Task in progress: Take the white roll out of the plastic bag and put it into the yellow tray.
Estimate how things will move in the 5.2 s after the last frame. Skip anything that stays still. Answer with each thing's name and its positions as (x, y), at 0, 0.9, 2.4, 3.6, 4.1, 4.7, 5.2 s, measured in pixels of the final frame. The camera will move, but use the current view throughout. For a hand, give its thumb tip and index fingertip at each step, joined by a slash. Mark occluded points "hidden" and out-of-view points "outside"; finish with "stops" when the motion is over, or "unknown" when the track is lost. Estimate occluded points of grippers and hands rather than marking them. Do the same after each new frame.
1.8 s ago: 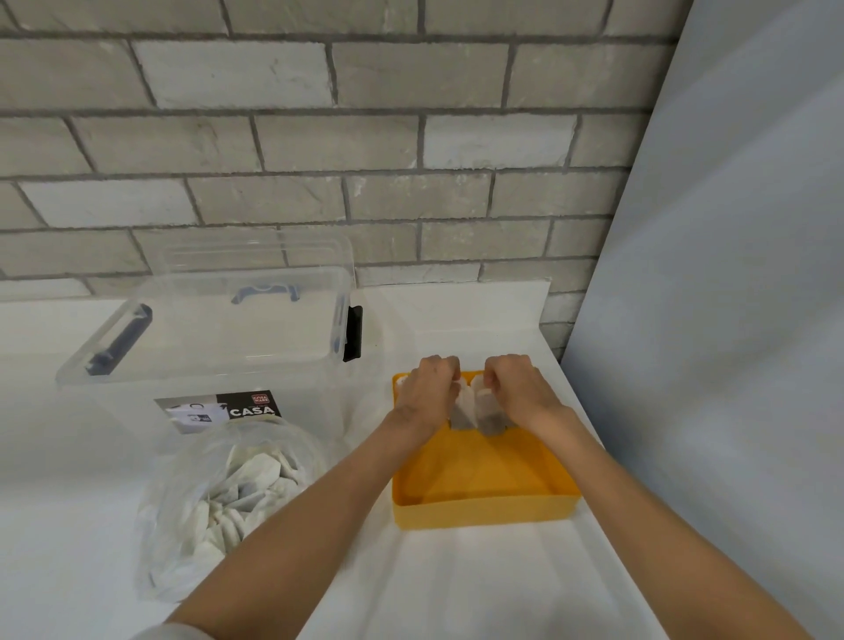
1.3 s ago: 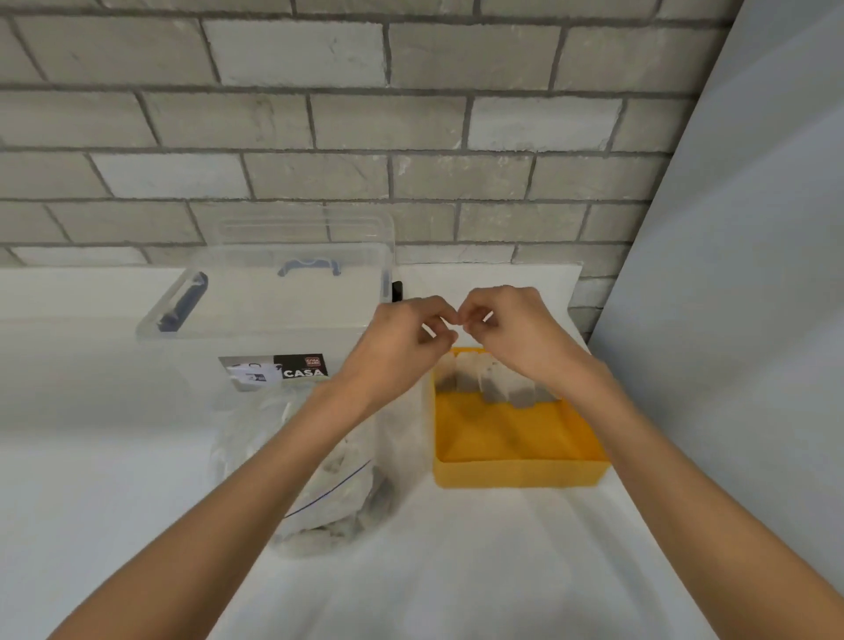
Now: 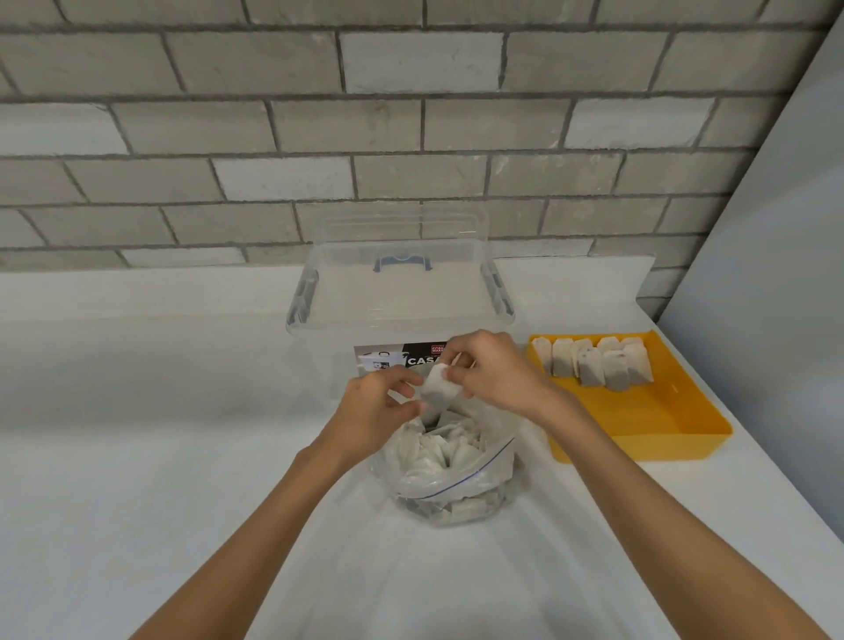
white sachet roll: (438, 389) (393, 378) (601, 359) (561, 370) (556, 368) (552, 364) (549, 362)
white sachet roll: hidden hidden (628, 346) (586, 372) (572, 368) stops
left hand: (425, 402)/(424, 384) (398, 359)/(403, 363) (610, 343)/(607, 342) (540, 344)/(542, 339) (536, 346)/(539, 335) (592, 335)/(587, 314) (441, 402)/(454, 397)
right hand: (444, 369)/(438, 368) (446, 408)/(435, 410) (636, 319)/(626, 303) (592, 349)/(577, 353) (579, 341)/(568, 342) (600, 312)/(580, 310) (483, 389)/(463, 397)

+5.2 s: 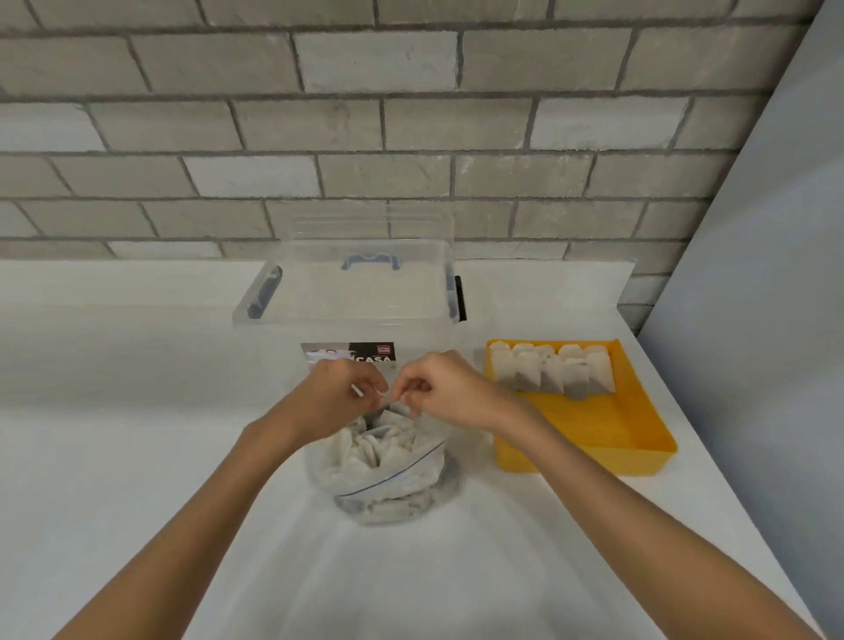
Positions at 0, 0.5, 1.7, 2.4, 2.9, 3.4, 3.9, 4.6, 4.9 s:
white sachet roll: hidden hidden (357, 367) (348, 382) (396, 362) (457, 346) (518, 367) (506, 379) (506, 382)
white sachet roll: hidden hidden hidden (387, 368) (414, 350) (467, 347) (549, 370) (529, 379) (525, 379)
left hand: (372, 402)/(385, 397) (353, 417)/(367, 405) (357, 342)/(358, 341) (324, 369)/(339, 367) (400, 342)/(398, 340) (474, 320)/(475, 316) (515, 347)/(522, 350) (493, 353)/(493, 349) (496, 355)/(498, 343)
right hand: (412, 391)/(393, 398) (399, 407)/(392, 410) (413, 379)/(394, 380) (398, 362)/(396, 363) (411, 374)/(413, 368) (467, 319)/(467, 309) (570, 354)/(553, 351) (541, 363)/(530, 363) (536, 361)/(522, 358)

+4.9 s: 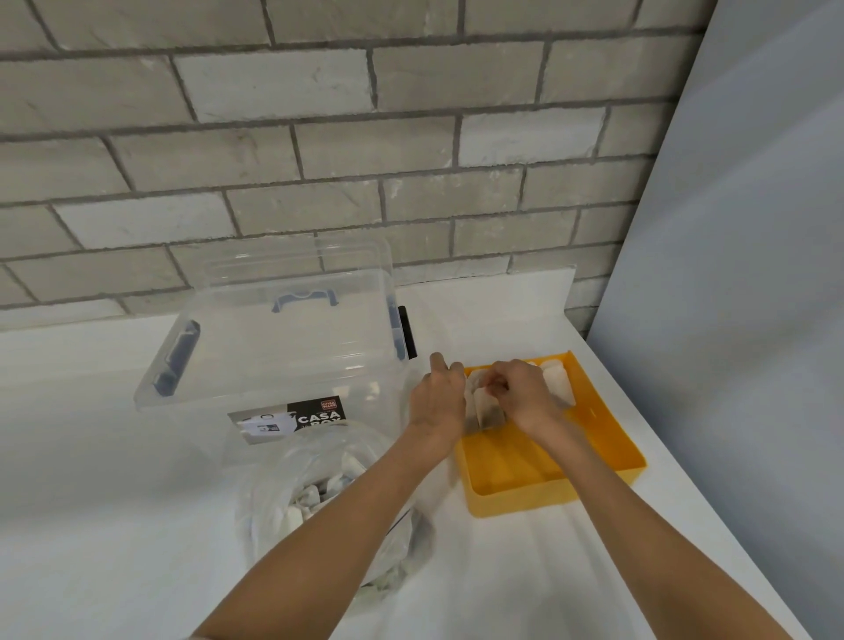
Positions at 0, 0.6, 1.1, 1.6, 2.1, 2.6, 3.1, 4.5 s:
white sachet roll: hidden hidden hidden hidden (293, 445) (294, 452) (274, 470) (489, 398)
left hand: (454, 386)/(455, 373) (475, 387)/(483, 355) (308, 485)/(317, 471) (310, 499)/(319, 483) (318, 466)/(306, 469) (288, 422)/(290, 422) (274, 437)/(275, 430) (490, 372)/(490, 370)
right hand: (496, 386)/(482, 385) (498, 363)/(477, 354) (353, 468)/(329, 476) (348, 476)/(342, 488) (324, 447)/(320, 438) (327, 440)/(320, 439) (368, 460)/(346, 438) (516, 333)/(506, 335)

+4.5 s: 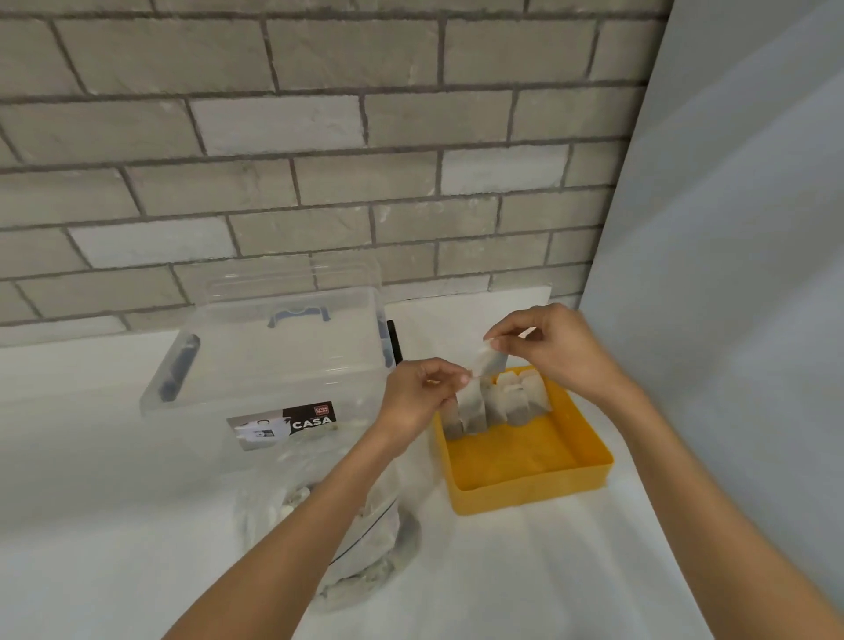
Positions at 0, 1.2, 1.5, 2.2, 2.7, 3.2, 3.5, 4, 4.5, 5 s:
white sachet roll: (470, 399) (497, 414) stops
white sachet roll: (491, 362) (521, 407) stops
white sachet roll: hidden hidden hidden hidden hidden (324, 451) (325, 461) (306, 454) (248, 467) (223, 493)
left hand: (470, 375)/(471, 374) (489, 385)/(486, 385) (489, 380)/(487, 370) (395, 422)/(409, 408) (305, 528)/(325, 516) (327, 492)/(327, 477) (304, 453)/(303, 440) (297, 428)/(300, 425) (248, 436)/(248, 440) (226, 458)/(229, 458)
right hand: (491, 338)/(483, 340) (521, 381)/(514, 385) (528, 380)/(519, 374) (424, 396)/(403, 397) (349, 532)/(349, 521) (338, 442)/(339, 439) (326, 488)/(325, 479) (304, 477)/(297, 453) (327, 493)/(327, 505) (339, 458)/(331, 464)

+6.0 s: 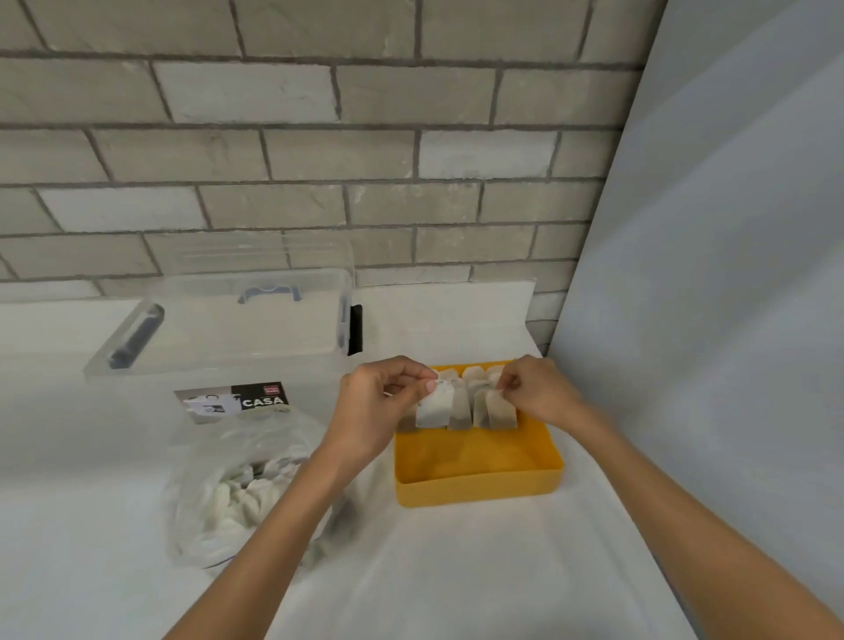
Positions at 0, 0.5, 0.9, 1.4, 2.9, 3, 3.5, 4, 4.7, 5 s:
white sachet roll: (434, 405) (458, 408) (460, 414) (499, 414) (510, 415) stops
white sachet roll: (501, 409) (507, 400) (509, 404) (506, 393) stops
white sachet roll: hidden hidden hidden hidden hidden hidden hidden (237, 443) (221, 436) (215, 414)
left hand: (433, 381)/(438, 380) (457, 390)/(462, 388) (458, 398)/(464, 395) (490, 399)/(496, 397) (261, 428)/(267, 418) (236, 454)/(242, 442) (219, 482)/(226, 471) (233, 439)/(236, 421) (188, 422)/(240, 422) (217, 440)/(229, 423)
right hand: (509, 386)/(500, 393) (514, 370)/(515, 363) (516, 374)/(516, 370) (523, 374)/(518, 351) (346, 402)/(329, 400) (296, 425)/(280, 426) (268, 472)/(265, 477) (242, 414)/(236, 420) (243, 405)/(223, 413) (234, 385)/(233, 382)

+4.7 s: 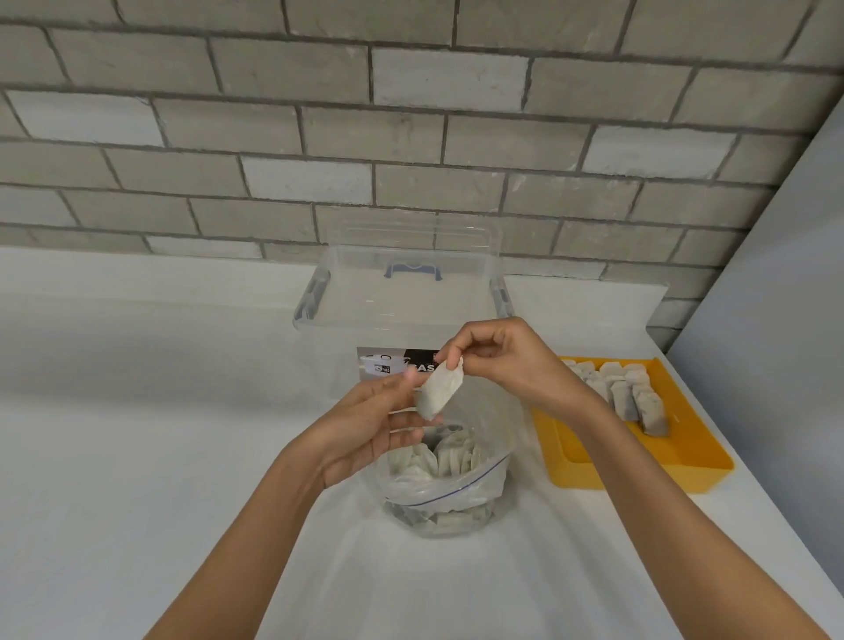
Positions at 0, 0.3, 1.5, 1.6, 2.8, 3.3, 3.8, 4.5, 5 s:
white sachet roll: (439, 389) (426, 369) (467, 365) (500, 368) (608, 407) (621, 404) (615, 406) (604, 411) (604, 411)
white sachet roll: hidden hidden (505, 378) (541, 365) (629, 411) stops
left hand: (419, 371)/(446, 379) (433, 392)/(430, 380) (463, 350)/(470, 352) (493, 346)/(498, 346) (591, 382)/(591, 387) (609, 376)/(607, 358) (476, 389)/(480, 383) (443, 459)/(439, 455) (432, 401)/(431, 401)
right hand: (454, 364)/(447, 368) (450, 345)/(442, 343) (514, 364)/(505, 355) (549, 349)/(541, 343) (638, 384)/(624, 390) (658, 360)/(636, 354) (522, 386)/(502, 383) (477, 427)/(462, 426) (473, 403)/(465, 398)

